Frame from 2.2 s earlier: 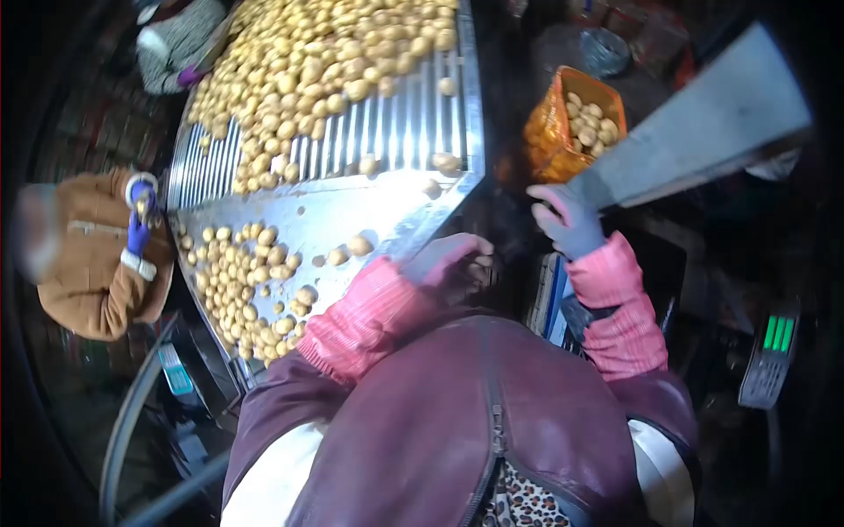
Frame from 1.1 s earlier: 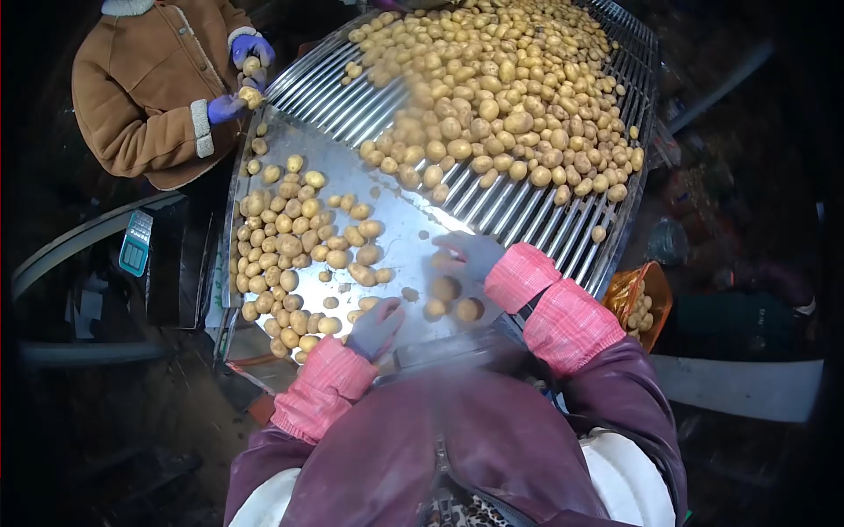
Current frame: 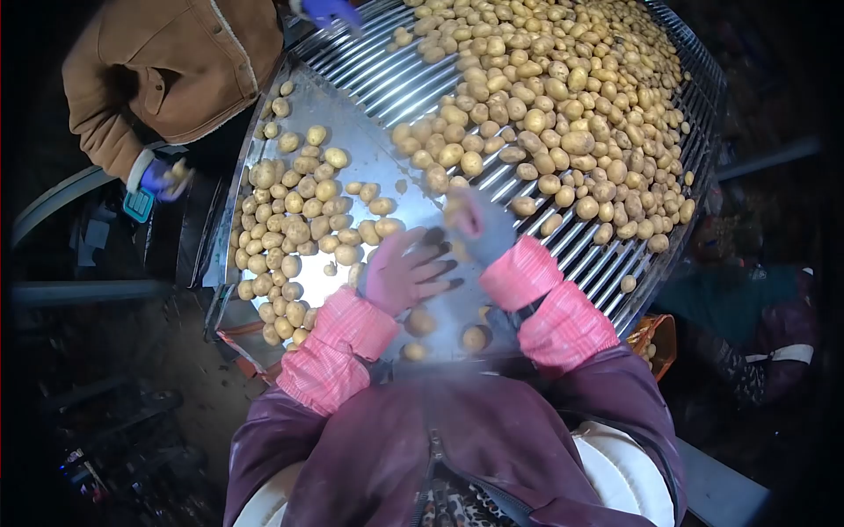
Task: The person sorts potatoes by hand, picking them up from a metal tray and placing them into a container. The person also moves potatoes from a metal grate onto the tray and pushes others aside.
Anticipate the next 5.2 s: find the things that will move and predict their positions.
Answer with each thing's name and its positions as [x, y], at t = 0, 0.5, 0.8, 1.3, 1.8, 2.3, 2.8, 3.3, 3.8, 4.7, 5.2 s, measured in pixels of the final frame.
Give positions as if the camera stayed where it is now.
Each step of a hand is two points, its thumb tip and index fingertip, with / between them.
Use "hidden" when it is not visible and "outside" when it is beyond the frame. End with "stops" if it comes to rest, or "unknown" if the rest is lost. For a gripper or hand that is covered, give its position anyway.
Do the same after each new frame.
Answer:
first handful of yellow potatoes: hidden hidden [362, 255] [369, 318] [368, 318] [391, 313] [411, 320] [476, 384] [579, 492] hidden hidden
small handful of yellow potatoes: hidden hidden hidden hidden hidden [496, 230] [527, 293] [539, 391] [576, 504] hidden hidden
yellow potato: hidden hidden [441, 188] [459, 257] hidden hidden hidden hidden hidden hidden hidden
yellow potato: hidden hidden hidden hidden hidden hidden hidden hidden hidden [486, 375] [438, 323]
left hand: [401, 237]/[428, 235] [378, 281]/[380, 264] [366, 261]/[351, 237] [355, 298]/[376, 283] [337, 285]/[376, 276] [360, 273]/[405, 273] [392, 270]/[436, 283] [479, 343]/[513, 362] [606, 473]/[593, 493] [511, 438]/[515, 427] [417, 378]/[425, 365]
right hand: [456, 215]/[453, 193] [448, 175]/[443, 152] [436, 196]/[437, 172] [454, 265]/[452, 244] [463, 229]/[469, 201] [482, 246]/[486, 224] [567, 266]/[517, 266] [589, 369]/[548, 355] [583, 499]/[593, 488] [553, 415]/[573, 400] [435, 334]/[445, 293]

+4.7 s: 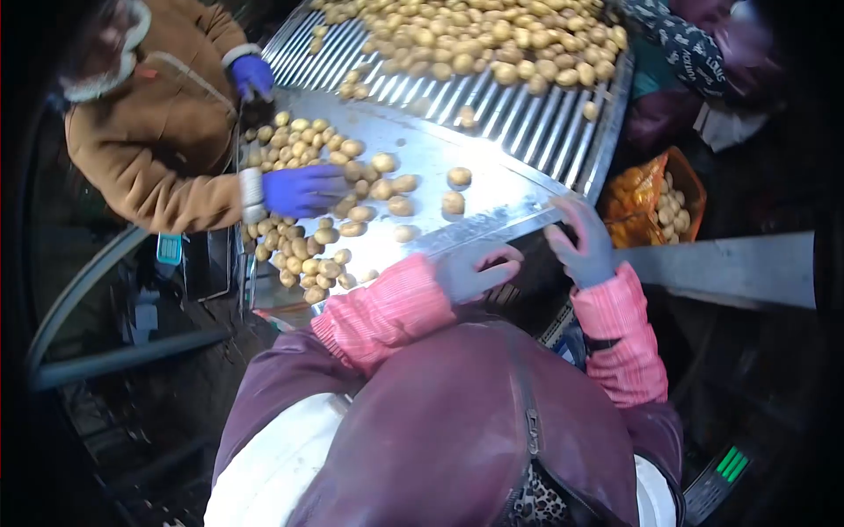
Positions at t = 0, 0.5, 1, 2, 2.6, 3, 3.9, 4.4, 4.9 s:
second handful of yellow potatoes: hidden hidden hidden [384, 205] [377, 184] [382, 195] [409, 215] [391, 236] [375, 231]
large oval potato: hidden hidden hidden hidden [447, 85] [460, 103] hidden hidden hidden
yellow potato: [452, 204] [401, 188] [369, 145] hidden hidden hidden hidden hidden hidden
left hand: [514, 268]/[519, 261] [404, 246]/[407, 231] [351, 212]/[350, 201] [379, 184]/[392, 182] [374, 162]/[391, 160] [382, 175]/[397, 170] [407, 187]/[429, 192] [393, 209]/[406, 203] [366, 198]/[394, 198]
right hand: [551, 229]/[558, 200] [413, 209]/[409, 173] [388, 161]/[373, 135] [411, 123]/[413, 104] [440, 82]/[443, 70] [471, 82]/[448, 96] [670, 169]/[656, 174] [488, 136]/[470, 107] [440, 227]/[427, 206]

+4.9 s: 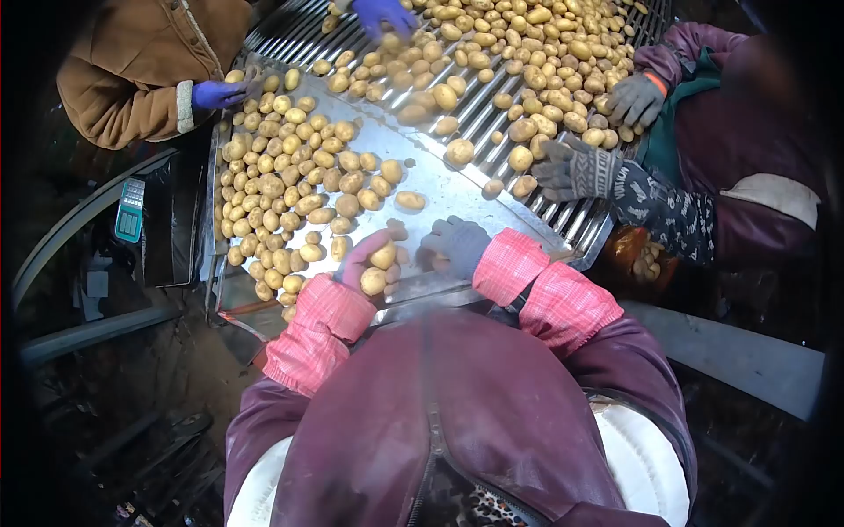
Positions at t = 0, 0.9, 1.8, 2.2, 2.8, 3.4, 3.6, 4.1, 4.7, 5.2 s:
second handful of yellow potatoes: [377, 269] [361, 243] [364, 237] [360, 250] [377, 261] [489, 311] [538, 342] [588, 421] hidden hidden
small handful of yellow potatoes: hidden hidden hidden [497, 162] [493, 220] [561, 370] [586, 402] [571, 444] hidden hidden
left hand: [373, 232]/[400, 235] [343, 194]/[379, 182] [342, 194]/[383, 187] [336, 216]/[372, 207] [359, 234]/[398, 236] [559, 325]/[561, 347] [603, 388]/[599, 397] [627, 412]/[615, 420] [542, 355]/[542, 355] [428, 289]/[443, 292]
right hand: [438, 266]/[428, 243] [414, 129]/[410, 100] [494, 161]/[498, 138] [486, 165]/[492, 147] [479, 229]/[489, 209] [577, 362]/[568, 341] [596, 400]/[599, 382] [578, 451]/[574, 449] [570, 362]/[566, 357] [533, 220]/[542, 201]

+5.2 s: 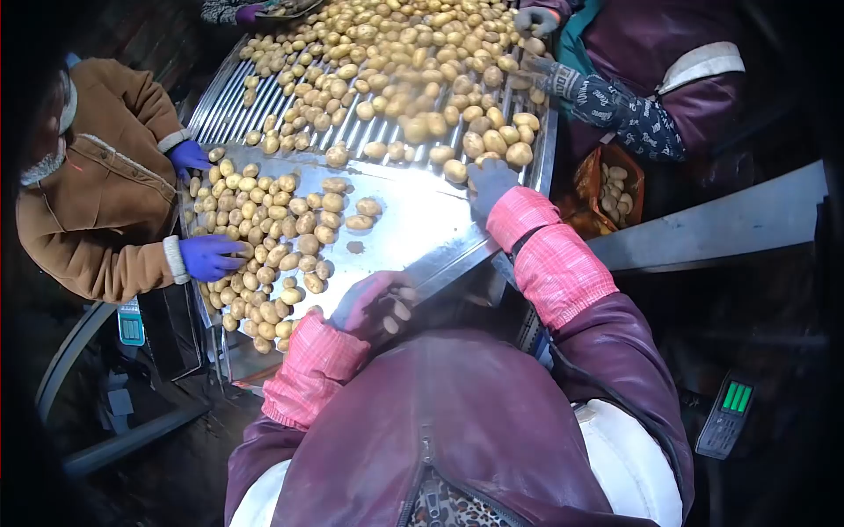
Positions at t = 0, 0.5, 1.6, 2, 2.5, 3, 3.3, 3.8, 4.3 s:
third handful of yellow potatoes: hidden [365, 262] [350, 230] [365, 235] [358, 250] [354, 253] [362, 248] [531, 277] [655, 340]
small handful of yellow potatoes: hidden hidden hidden hidden [510, 140] [506, 179] [497, 181] [588, 291] [632, 371]
left hand: [387, 280]/[406, 281] [358, 228]/[377, 225] [318, 221]/[354, 193] [335, 217]/[365, 203] [317, 234]/[358, 219] [317, 229]/[361, 222] [332, 224]/[369, 221] [533, 240]/[554, 262] [657, 325]/[653, 335]
right hand: [472, 191]/[473, 171] [442, 182]/[439, 168] [380, 217]/[375, 183] [459, 156]/[458, 134] [501, 154]/[505, 133] [510, 196]/[505, 180] [499, 161]/[489, 164] [618, 269]/[581, 273] [652, 370]/[645, 359]

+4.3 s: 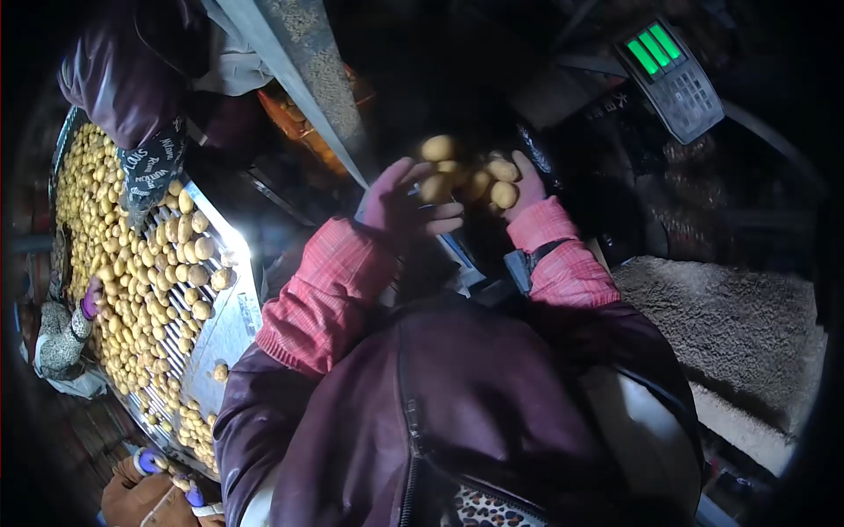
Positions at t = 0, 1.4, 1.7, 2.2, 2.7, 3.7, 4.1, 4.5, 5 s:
fourth handful of yellow potatoes: hidden hidden hidden hidden hidden [261, 450] [274, 465] [274, 468] [248, 451]
left hand: [411, 165]/[435, 164] [252, 405]/[241, 397] [247, 407]/[240, 401] [213, 402]/[206, 398] [223, 458]/[216, 456] [247, 455]/[247, 440] [274, 486]/[252, 462] [274, 490]/[252, 461] [243, 468]/[232, 456]
right hand: [516, 154]/[494, 157] [208, 346]/[189, 341] [224, 395]/[203, 392] [210, 365]/[208, 364] [230, 407]/[222, 410] [213, 414]/[207, 405] [249, 467]/[246, 473] [237, 432]/[237, 433] [220, 443]/[217, 437]

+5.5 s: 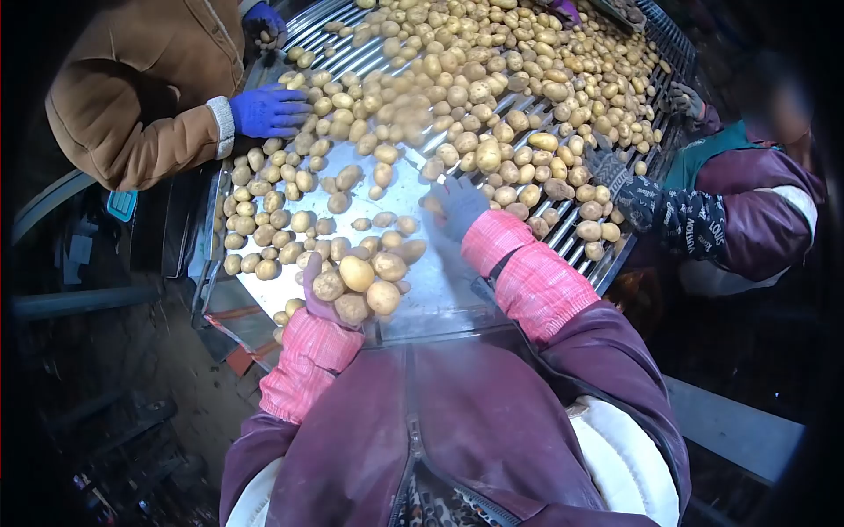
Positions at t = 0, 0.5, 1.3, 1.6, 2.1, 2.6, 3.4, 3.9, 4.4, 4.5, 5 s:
fourth handful of yellow potatoes: [360, 283] [362, 297] [336, 309] [360, 285] [512, 374] [574, 461] hidden hidden hidden hidden hidden
small handful of yellow potatoes: hidden hidden [442, 172] [441, 267] [558, 406] [569, 483] hidden hidden hidden hidden hidden
oblong yellow potato: hidden hidden hidden hidden hidden hidden hidden hidden [485, 189] [484, 197] [526, 295]
left hand: [308, 249]/[341, 249] [310, 256]/[373, 237] [297, 269]/[332, 254] [328, 248]/[371, 243] [522, 334]/[547, 360] [600, 443]/[590, 459] [512, 368]/[516, 358] [378, 315]/[394, 315] [337, 298]/[347, 295] [348, 292]/[360, 288] [416, 267]/[429, 255]
right hand: [439, 216]/[435, 190] [451, 208]/[458, 184] [443, 188]/[446, 162] [423, 282]/[421, 250] [559, 410]/[559, 386] [574, 482]/[580, 469] [564, 353]/[573, 332] [444, 266]/[447, 242] [485, 189]/[487, 182] [484, 192]/[484, 187] [546, 197]/[550, 184]

